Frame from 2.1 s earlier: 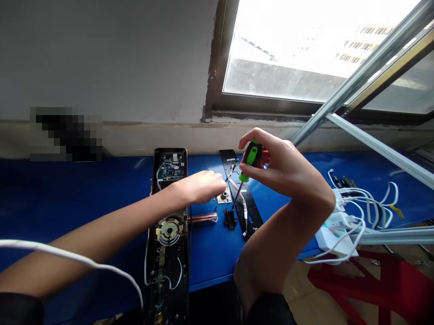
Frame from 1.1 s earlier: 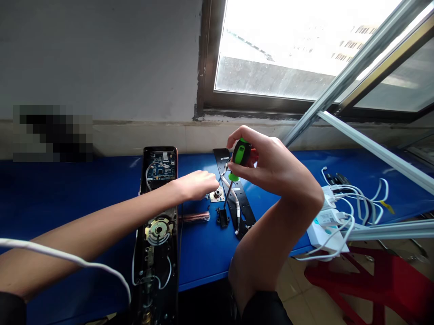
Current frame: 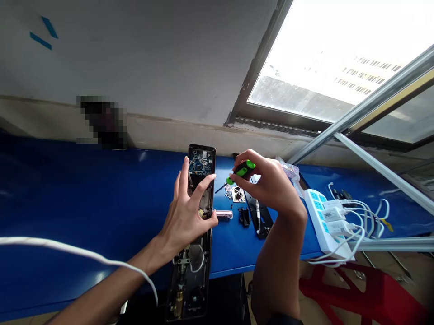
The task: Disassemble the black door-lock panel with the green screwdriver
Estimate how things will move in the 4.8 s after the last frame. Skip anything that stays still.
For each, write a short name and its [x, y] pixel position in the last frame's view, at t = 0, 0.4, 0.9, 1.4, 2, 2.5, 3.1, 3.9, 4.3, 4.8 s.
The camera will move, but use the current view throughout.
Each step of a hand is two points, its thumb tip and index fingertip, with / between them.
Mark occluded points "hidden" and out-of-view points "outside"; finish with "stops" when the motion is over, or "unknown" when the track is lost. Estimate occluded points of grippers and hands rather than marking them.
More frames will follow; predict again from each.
green and black screwdriver: [235, 176] [232, 172] [220, 186] [215, 193] [211, 197] stops
open black door-lock panel with handle: [195, 227] [188, 208] [191, 194] [193, 192] stops
left hand: [212, 210]/[215, 176] [205, 190]/[205, 159] [206, 179]/[206, 151] [204, 182]/[206, 165] [184, 183]/[182, 188] [184, 180]/[181, 187] [183, 180]/[182, 187] [184, 181]/[187, 181] [184, 183]/[188, 182] [182, 184]/[188, 190]
right hand: [234, 177]/[237, 169] [231, 174]/[235, 167] [223, 191]/[225, 190] [213, 193]/[216, 190] [208, 183]/[215, 193] [214, 183]/[219, 193] [214, 183]/[214, 188] [227, 191]/[226, 183] [225, 192]/[225, 183] [221, 189]/[217, 179]

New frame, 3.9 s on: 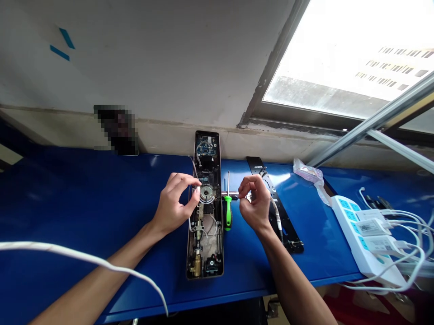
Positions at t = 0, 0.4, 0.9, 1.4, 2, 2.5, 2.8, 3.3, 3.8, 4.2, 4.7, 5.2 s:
green and black screwdriver: [228, 203] [228, 203] [228, 203] [228, 203] [228, 205] [242, 179] [252, 175] [254, 177] [254, 179] [266, 167] [283, 170] [282, 171]
open black door-lock panel with handle: [206, 199] [206, 199] [206, 199] [206, 199] [206, 199] [205, 206] [207, 213] [214, 225] stops
left hand: [197, 188]/[200, 188] [197, 191]/[202, 190] [196, 192]/[202, 199] [193, 189]/[196, 194] [198, 181]/[194, 164] [197, 186]/[188, 167] [198, 189]/[192, 170] [202, 197]/[200, 177] [204, 198]/[203, 176] [217, 184]/[223, 173] [250, 192]/[250, 197] [248, 198]/[244, 207]
right hand: [244, 199]/[243, 191] [242, 200]/[242, 190] [237, 197]/[233, 186] [233, 195]/[227, 182] [226, 206]/[229, 202] [240, 183]/[243, 181] [250, 177]/[255, 172] [252, 178]/[258, 169] [251, 178]/[260, 168] [260, 162]/[268, 151] [266, 170]/[273, 168] [267, 172]/[270, 171]

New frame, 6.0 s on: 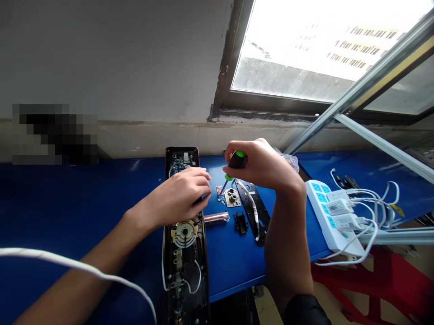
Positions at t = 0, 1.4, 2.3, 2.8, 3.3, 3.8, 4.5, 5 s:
green and black screwdriver: [232, 172] [237, 149] [238, 149] [237, 151] [235, 146] [223, 139] [158, 96] [154, 95]
left hand: [211, 195]/[208, 201] [195, 198]/[198, 197] [194, 195]/[200, 197] [196, 196]/[201, 198] [194, 191]/[197, 192] [192, 190]/[192, 191] [176, 168]/[169, 172] [170, 174]/[174, 145]
right hand: [229, 170]/[232, 167] [236, 126]/[253, 112] [238, 122]/[256, 118] [238, 122]/[256, 117] [231, 115]/[256, 115] [213, 129]/[237, 86] [165, 119]/[170, 2] [162, 116]/[158, 13]

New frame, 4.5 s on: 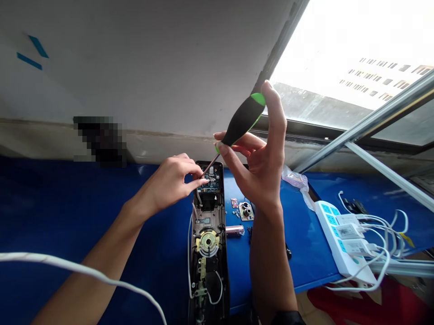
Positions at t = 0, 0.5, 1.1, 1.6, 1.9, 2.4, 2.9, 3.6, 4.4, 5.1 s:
green and black screwdriver: [231, 135] [225, 132] [209, 133] [212, 139] [212, 140] [216, 145] [212, 143] [210, 146] [246, 152] [244, 185]
left hand: [208, 181]/[201, 184] [201, 185]/[205, 159] [202, 186]/[203, 163] [201, 186]/[205, 162] [202, 185]/[206, 162] [202, 185]/[207, 163] [202, 186]/[207, 163] [202, 186]/[208, 163] [208, 181]/[212, 165] [231, 203]/[236, 201]
right hand: [227, 148]/[265, 86] [221, 144]/[253, 88] [206, 148]/[223, 103] [217, 143]/[224, 113] [223, 144]/[223, 113] [223, 143]/[222, 121] [227, 144]/[217, 114] [225, 145]/[214, 119] [240, 155]/[263, 117] [240, 184]/[244, 171]

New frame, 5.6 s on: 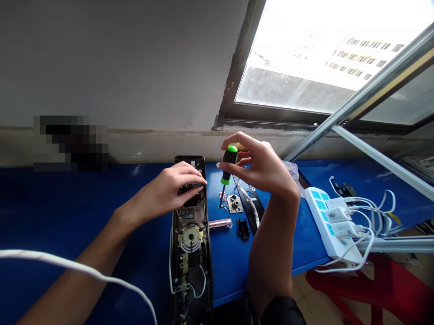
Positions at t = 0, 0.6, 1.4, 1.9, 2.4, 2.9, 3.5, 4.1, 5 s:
green and black screwdriver: [227, 172] [239, 150] [239, 148] [239, 148] [237, 148] [240, 147] [244, 144] [229, 149] [204, 155]
left hand: [201, 189]/[208, 187] [206, 200]/[208, 198] [202, 192]/[202, 196] [202, 191]/[200, 193] [202, 195]/[198, 197] [201, 189]/[201, 191] [201, 187]/[202, 190] [196, 178]/[199, 178] [198, 195]/[199, 174]
right hand: [221, 169]/[223, 154] [242, 130]/[259, 117] [246, 129]/[265, 114] [248, 127]/[264, 113] [242, 127]/[261, 114] [248, 129]/[264, 110] [254, 123]/[273, 112] [228, 143]/[247, 116] [217, 146]/[196, 122]

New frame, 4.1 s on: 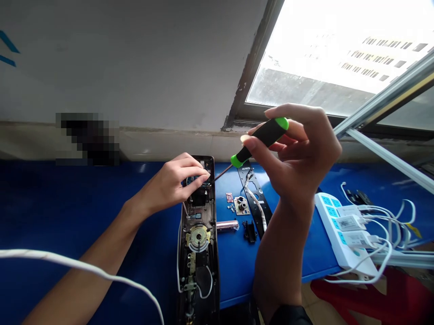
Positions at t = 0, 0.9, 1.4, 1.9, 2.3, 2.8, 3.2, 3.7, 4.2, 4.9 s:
green and black screwdriver: [246, 152] [221, 156] [224, 158] [229, 157] [228, 159] [228, 157] [227, 157] [226, 157] [227, 157] [222, 163]
left hand: [207, 178]/[209, 179] [207, 196]/[209, 174] stops
right hand: [246, 145]/[267, 119] [235, 148]/[217, 124] [232, 156]/[232, 130] [234, 156]/[236, 131] [232, 160]/[236, 133] [237, 154]/[235, 129] [235, 153]/[232, 129] [244, 145]/[230, 127] [241, 154]/[231, 126] [221, 173]/[218, 146]

